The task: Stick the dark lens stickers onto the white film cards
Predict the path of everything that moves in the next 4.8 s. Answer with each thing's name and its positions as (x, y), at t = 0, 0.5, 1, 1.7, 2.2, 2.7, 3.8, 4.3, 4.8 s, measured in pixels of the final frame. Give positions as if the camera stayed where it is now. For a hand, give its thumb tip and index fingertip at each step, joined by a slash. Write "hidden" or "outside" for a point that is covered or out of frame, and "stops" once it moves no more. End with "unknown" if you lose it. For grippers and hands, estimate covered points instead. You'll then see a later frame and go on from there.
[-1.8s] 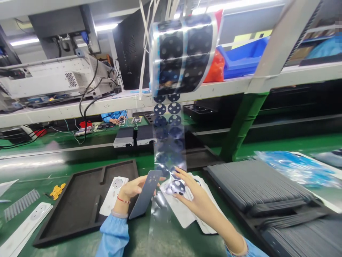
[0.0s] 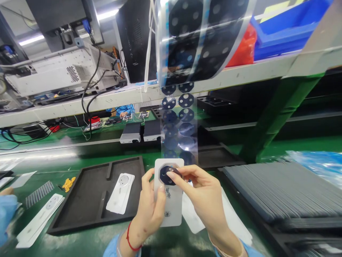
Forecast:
white film card: (168, 193) (168, 194) (168, 194) (164, 196) (164, 203) (217, 202) (231, 213) stops
white film card: (121, 193) (121, 193) (121, 193) (121, 193) (121, 193) (121, 193) (152, 185) (163, 188) (167, 190)
dark round lens sticker: (169, 175) (169, 177) (169, 175) (163, 174) (164, 178) (217, 178) (213, 187) stops
roll of clear film with dark stickers: (203, 36) (203, 36) (203, 36) (203, 36) (203, 36) (203, 36) (203, 36) (205, 19) (208, 20)
left hand: (160, 184)/(158, 170) (162, 184)/(159, 170) (162, 184)/(161, 170) (160, 179)/(156, 174) (157, 175)/(152, 177) (142, 173)/(136, 170) (155, 160)/(161, 163) (158, 165)/(155, 172) (159, 168)/(157, 172)
right hand: (169, 173)/(175, 175) (168, 173)/(174, 175) (169, 172)/(174, 175) (165, 173)/(182, 154) (167, 172)/(164, 164) (210, 171)/(213, 170) (169, 169)/(167, 154) (173, 168)/(162, 168) (173, 171)/(163, 171)

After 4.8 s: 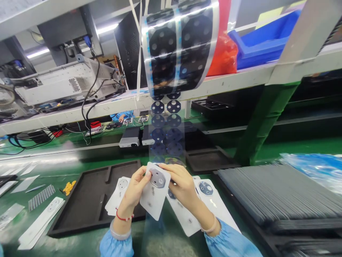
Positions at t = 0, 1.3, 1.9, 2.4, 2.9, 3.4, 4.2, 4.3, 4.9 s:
white film card: (155, 191) (164, 198) (164, 200) (162, 199) (161, 198) (160, 197) (161, 195) (161, 194) (210, 203)
dark round lens sticker: hidden (165, 180) (166, 180) (166, 181) (166, 181) (165, 180) (160, 177) (160, 177) (208, 181)
roll of clear film with dark stickers: (181, 48) (180, 57) stops
left hand: (151, 171)/(150, 174) (157, 178)/(163, 173) (157, 179)/(164, 174) (157, 179)/(165, 174) (157, 180)/(165, 175) (160, 180)/(164, 175) (161, 179)/(155, 178) (158, 176)/(155, 178) (125, 177)/(120, 178)
right hand: (165, 174)/(156, 174) (165, 177)/(169, 181) (165, 179)/(170, 182) (166, 179)/(171, 183) (165, 179)/(171, 183) (165, 178)/(170, 184) (163, 182)/(160, 165) (161, 184)/(160, 170) (209, 180)/(216, 178)

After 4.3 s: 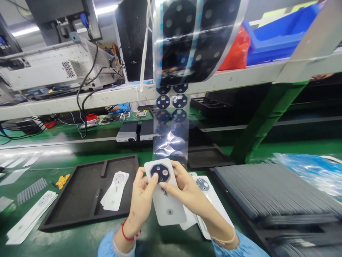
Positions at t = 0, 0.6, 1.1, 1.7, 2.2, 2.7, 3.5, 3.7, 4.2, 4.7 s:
white film card: (165, 192) (210, 199) (210, 212) stops
white film card: (116, 191) (117, 191) (118, 186) (148, 190) (144, 185) (154, 191) (158, 194) (156, 194) (154, 195) (155, 192)
dark round lens sticker: (160, 173) (205, 177) (201, 184) stops
dark round lens sticker: hidden (178, 172) (178, 172) (172, 172) (162, 196) (157, 171) (158, 173) stops
left hand: (159, 173)/(154, 174) (122, 172)/(116, 173) (118, 171)/(115, 170) (149, 172)/(154, 172) (146, 167)/(148, 168) (147, 172)/(146, 169) (154, 177)/(156, 167) (153, 177)/(156, 166) (150, 177)/(156, 167) (155, 178)/(154, 170)
right hand: (161, 180)/(160, 166) (207, 176)/(212, 175) (199, 177)/(205, 166) (171, 177)/(168, 165) (171, 201)/(162, 202) (159, 173)/(163, 175) (157, 172)/(160, 176) (158, 173)/(161, 177) (157, 174)/(160, 177) (158, 173)/(161, 170)

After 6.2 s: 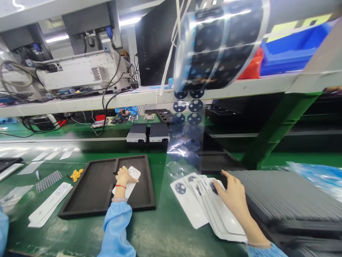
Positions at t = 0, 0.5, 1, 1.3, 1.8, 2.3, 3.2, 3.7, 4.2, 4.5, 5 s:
white film card: (128, 181) (144, 168) (162, 161) (168, 171) (165, 168) (192, 183) (196, 184) (197, 183) (194, 178) stops
dark round lens sticker: hidden hidden (178, 145) (175, 150) (177, 174) (192, 166) (186, 168) (185, 171) (184, 167) (181, 167) (173, 164)
left hand: (133, 172)/(128, 170) (146, 154)/(150, 155) (156, 143)/(173, 147) (160, 152)/(173, 152) (158, 151)/(159, 147) (185, 169)/(172, 160) (176, 175)/(173, 158) (178, 178)/(175, 159) (174, 172)/(171, 159) (174, 172)/(168, 159) (167, 162)/(164, 159)
right hand: (216, 179)/(219, 171) (194, 162)/(198, 148) (179, 152)/(174, 146) (179, 156)/(174, 150) (185, 173)/(184, 176) (189, 164)/(193, 162) (186, 167)/(191, 171) (185, 169)/(191, 172) (185, 168)/(189, 169) (182, 164)/(200, 146) (174, 167)/(173, 168)

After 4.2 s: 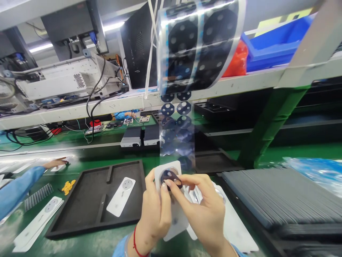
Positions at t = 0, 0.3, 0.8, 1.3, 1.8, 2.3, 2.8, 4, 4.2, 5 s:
white film card: (172, 200) (173, 198) (172, 199) (233, 213) (242, 223) stops
white film card: (121, 196) (121, 196) (121, 196) (124, 196) (122, 185) (158, 166) (153, 168) (186, 192) (183, 193) (186, 197)
dark round lens sticker: (171, 178) (169, 177) (161, 174) (218, 182) (207, 189) (207, 189) hidden hidden hidden hidden
dark round lens sticker: hidden hidden hidden hidden hidden (184, 159) (189, 184) (182, 173) (181, 176) (182, 177)
left hand: (162, 183)/(160, 169) (163, 183)/(157, 169) (154, 172)/(153, 168) (130, 191)/(120, 185) (130, 179)/(123, 177) (155, 155)/(173, 158) (159, 160)/(152, 157) (178, 180)/(175, 171) (174, 178)/(174, 176) (183, 179)/(175, 183)
right hand: (172, 179)/(176, 180) (169, 175)/(187, 154) (161, 179)/(161, 178) (221, 182)/(226, 184) (214, 177)/(221, 165) (187, 160)/(183, 151) (190, 180)/(195, 183) (181, 171)/(187, 172) (180, 174)/(186, 174) (194, 163)/(187, 169)

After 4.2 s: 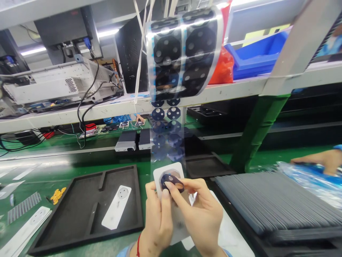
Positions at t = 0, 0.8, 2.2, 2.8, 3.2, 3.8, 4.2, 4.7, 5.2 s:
white film card: (173, 203) (176, 207) (214, 240) stops
white film card: (116, 207) (116, 207) (116, 203) (148, 161) (148, 163) (149, 164) (151, 165) (150, 183) (136, 172)
dark round lens sticker: (173, 183) (174, 183) (208, 201) stops
dark round lens sticker: hidden hidden hidden hidden hidden hidden hidden (162, 147) (157, 186)
roll of clear film with dark stickers: (184, 55) (184, 55) (184, 55) (184, 55) (178, 51) (180, 49) (181, 48) (183, 42) (182, 48)
left hand: (164, 187)/(165, 184) (174, 187)/(166, 191) (121, 187)/(117, 185) (151, 142)/(153, 145) (150, 144)/(151, 147) (149, 141)/(151, 144) (147, 141)/(150, 144) (146, 154)/(151, 155) (127, 154)/(130, 154)
right hand: (170, 182)/(176, 182) (183, 171)/(177, 176) (193, 168)/(195, 158) (159, 151)/(155, 140) (160, 149)/(156, 154) (158, 150)/(151, 144) (162, 154)/(154, 149) (163, 162)/(158, 153) (159, 186)/(150, 187)

